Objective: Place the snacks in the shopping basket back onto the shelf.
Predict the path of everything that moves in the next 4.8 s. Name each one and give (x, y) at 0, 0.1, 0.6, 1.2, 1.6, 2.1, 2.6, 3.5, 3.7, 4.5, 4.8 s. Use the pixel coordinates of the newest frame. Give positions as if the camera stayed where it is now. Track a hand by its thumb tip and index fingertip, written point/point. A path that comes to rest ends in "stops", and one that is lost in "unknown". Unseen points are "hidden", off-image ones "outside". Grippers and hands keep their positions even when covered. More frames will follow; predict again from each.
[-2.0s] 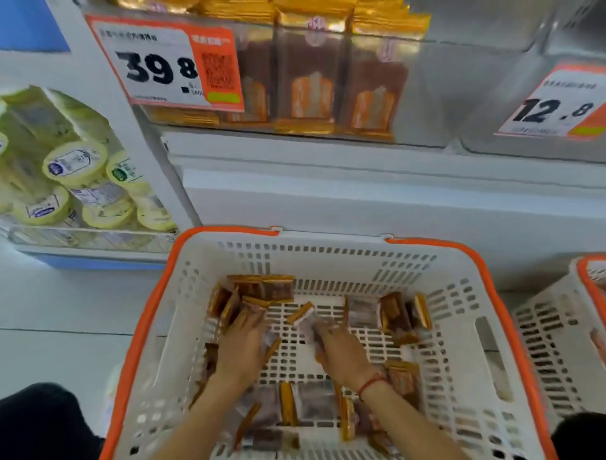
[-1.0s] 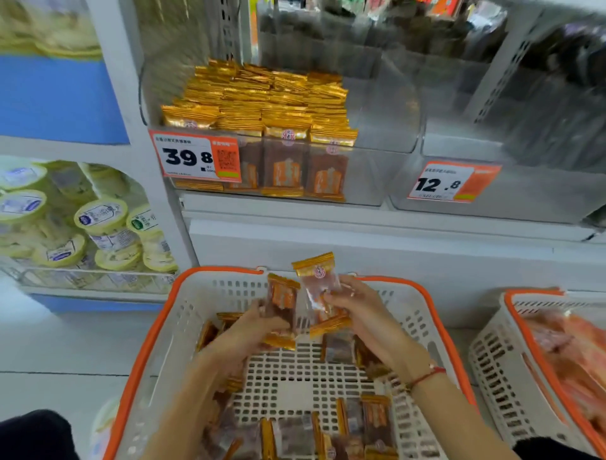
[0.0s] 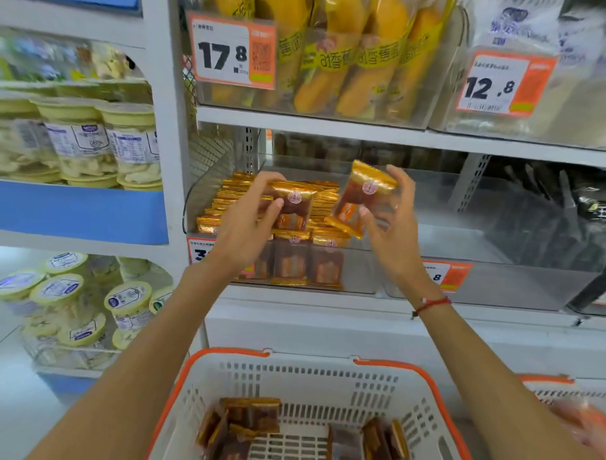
gold-edged brown snack packet: (292, 207) (296, 220) (293, 248) (297, 262) (295, 258) (290, 261) stops
gold-edged brown snack packet: (361, 198) (341, 218) (329, 250) (326, 263) (323, 260) (331, 265) stops
gold-edged brown snack packet: hidden hidden hidden hidden hidden hidden hidden (249, 456) (261, 416) (274, 415) hidden
gold-edged brown snack packet: hidden hidden hidden hidden hidden hidden (244, 436) outside (315, 440) (290, 449) (282, 448)
left hand: (280, 199)/(284, 177) (286, 212)/(291, 192) (292, 227)/(298, 213) (293, 273)/(291, 246) (298, 268)/(296, 238) (195, 419)/(171, 386) (201, 417)/(178, 386) (248, 457)/(244, 441) (282, 422)/(260, 416) (285, 413)/(292, 426) (276, 418)/(285, 425)
right hand: (363, 204)/(384, 172) (346, 222)/(355, 186) (335, 227)/(328, 220) (319, 270)/(328, 241) (312, 278)/(323, 242) (271, 438)/(261, 427) (253, 434)/(256, 435) outside (315, 443)/(305, 435) (307, 429)/(302, 422) outside

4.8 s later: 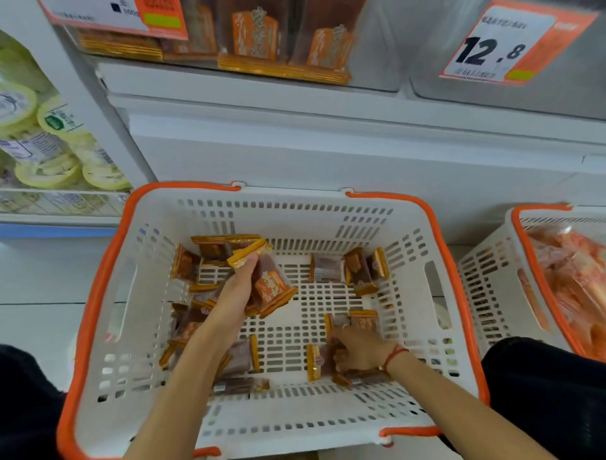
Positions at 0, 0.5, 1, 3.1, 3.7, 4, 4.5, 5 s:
gold-edged brown snack packet: (265, 278) (261, 244) hidden hidden hidden hidden hidden hidden
gold-edged brown snack packet: (324, 361) (323, 243) (318, 58) outside outside outside outside outside
left hand: (256, 253)/(267, 258) (264, 242)/(259, 218) (318, 95)/(315, 97) outside outside outside (269, 192)/(274, 193) (236, 288)/(222, 274)
right hand: (337, 364)/(329, 342) (322, 239)/(316, 229) (321, 100)/(326, 44) outside outside outside (351, 220)/(343, 215) (349, 343)/(337, 311)

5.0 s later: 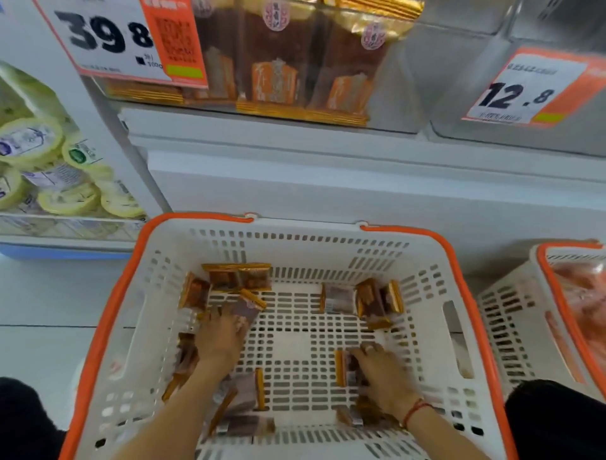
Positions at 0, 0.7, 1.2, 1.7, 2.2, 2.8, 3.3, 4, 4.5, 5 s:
gold-edged brown snack packet: (242, 313) (286, 289) hidden hidden hidden hidden hidden hidden hidden hidden
gold-edged brown snack packet: (371, 368) (332, 262) (277, 309) (269, 297) hidden hidden hidden hidden hidden hidden
gold-edged brown snack packet: (348, 368) (348, 368) (352, 362) (334, 322) (319, 295) (382, 141) outside outside outside outside
left hand: (244, 317)/(230, 302) (288, 278)/(282, 269) (271, 290)/(273, 287) (269, 285)/(265, 272) (296, 256)/(325, 267) (372, 132)/(354, 112) outside outside outside outside
right hand: (360, 381)/(348, 345) (338, 269)/(339, 267) (349, 361)/(345, 329) (344, 331)/(352, 343) (318, 275)/(322, 257) (363, 170)/(384, 72) outside (477, 4)/outside (479, 3)/outside (473, 92)/(460, 70)

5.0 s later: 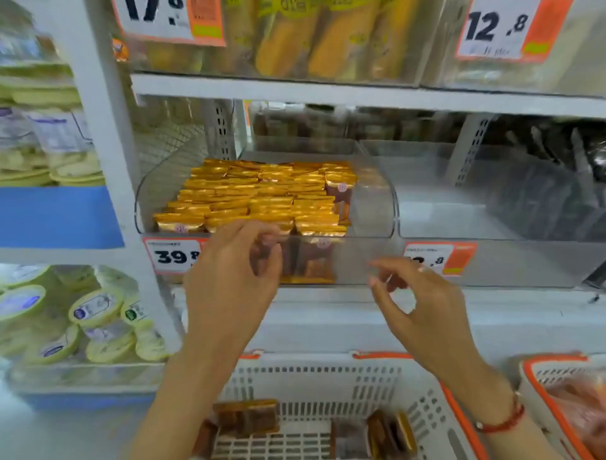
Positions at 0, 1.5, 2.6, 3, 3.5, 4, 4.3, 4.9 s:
gold-edged brown snack packet: hidden outside (187, 458) (181, 457) (220, 418) (254, 434) outside (251, 406)
gold-edged brown snack packet: hidden outside (211, 452) (212, 457) (252, 418) (293, 403) outside hidden
gold-edged brown snack packet: outside outside outside outside (285, 450) (334, 433) outside (277, 408)
left hand: (280, 243)/(281, 227) (191, 443)/(202, 429) (207, 435)/(211, 430) (209, 443)/(216, 430) (251, 410)/(259, 402) (253, 378)/(284, 408) (287, 428)/outside (263, 403)/(285, 393)
right hand: (374, 279)/(369, 264) outside/(259, 448) outside outside (286, 418)/(281, 425) (325, 402)/(319, 400) (310, 445)/(323, 454) (278, 414)/(271, 405)

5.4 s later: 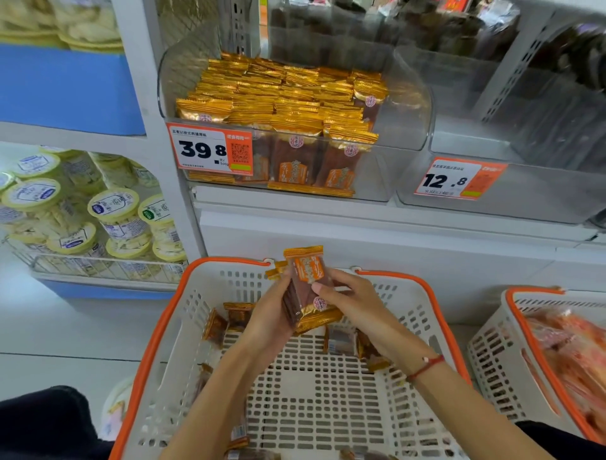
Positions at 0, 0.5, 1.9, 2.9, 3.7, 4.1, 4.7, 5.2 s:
gold-edged brown snack packet: (280, 275) (310, 303) hidden hidden hidden hidden hidden hidden
gold-edged brown snack packet: (311, 286) (343, 333) (379, 53) (371, 123) (370, 129) (374, 117) stops
gold-edged brown snack packet: (239, 427) (239, 427) (239, 427) (239, 427) (239, 427) (239, 427) (239, 427) (254, 370)
left hand: (289, 271)/(314, 270) (322, 273)/(337, 294) (381, 54)/(374, 46) (373, 128)/(379, 80) (371, 117)/(377, 89) (321, 109)/(322, 90) (183, 327)/(158, 298) (189, 328)/(177, 293)
right hand: (311, 280)/(306, 266) (343, 326)/(325, 299) (457, 93)/(468, 72) (447, 138)/(435, 143) (448, 138)/(436, 148) (428, 159)/(424, 155) (235, 401)/(231, 361) (252, 385)/(260, 350)

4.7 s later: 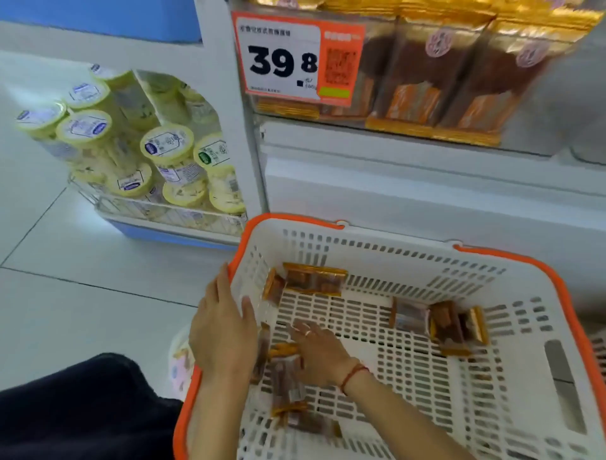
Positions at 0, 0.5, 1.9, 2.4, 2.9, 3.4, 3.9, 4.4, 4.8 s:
gold-edged brown snack packet: (287, 381) (318, 345) (369, 292) (277, 289) (300, 298) (349, 288) hidden hidden hidden
gold-edged brown snack packet: (312, 424) (312, 424) (312, 424) (312, 424) (331, 392) (424, 359) (467, 265) outside outside
left hand: (244, 293)/(218, 259) (251, 296)/(238, 256) (359, 306)/(374, 297) (278, 288)/(276, 278) (300, 297)/(297, 287) (348, 285)/(347, 277) (501, 260)/(480, 240) outside outside
right hand: (293, 366)/(289, 324) (314, 358)/(321, 320) (377, 289)/(364, 284) (332, 376)/(331, 368) (343, 374)/(339, 382) (440, 345)/(417, 330) (479, 216)/(505, 168) outside outside

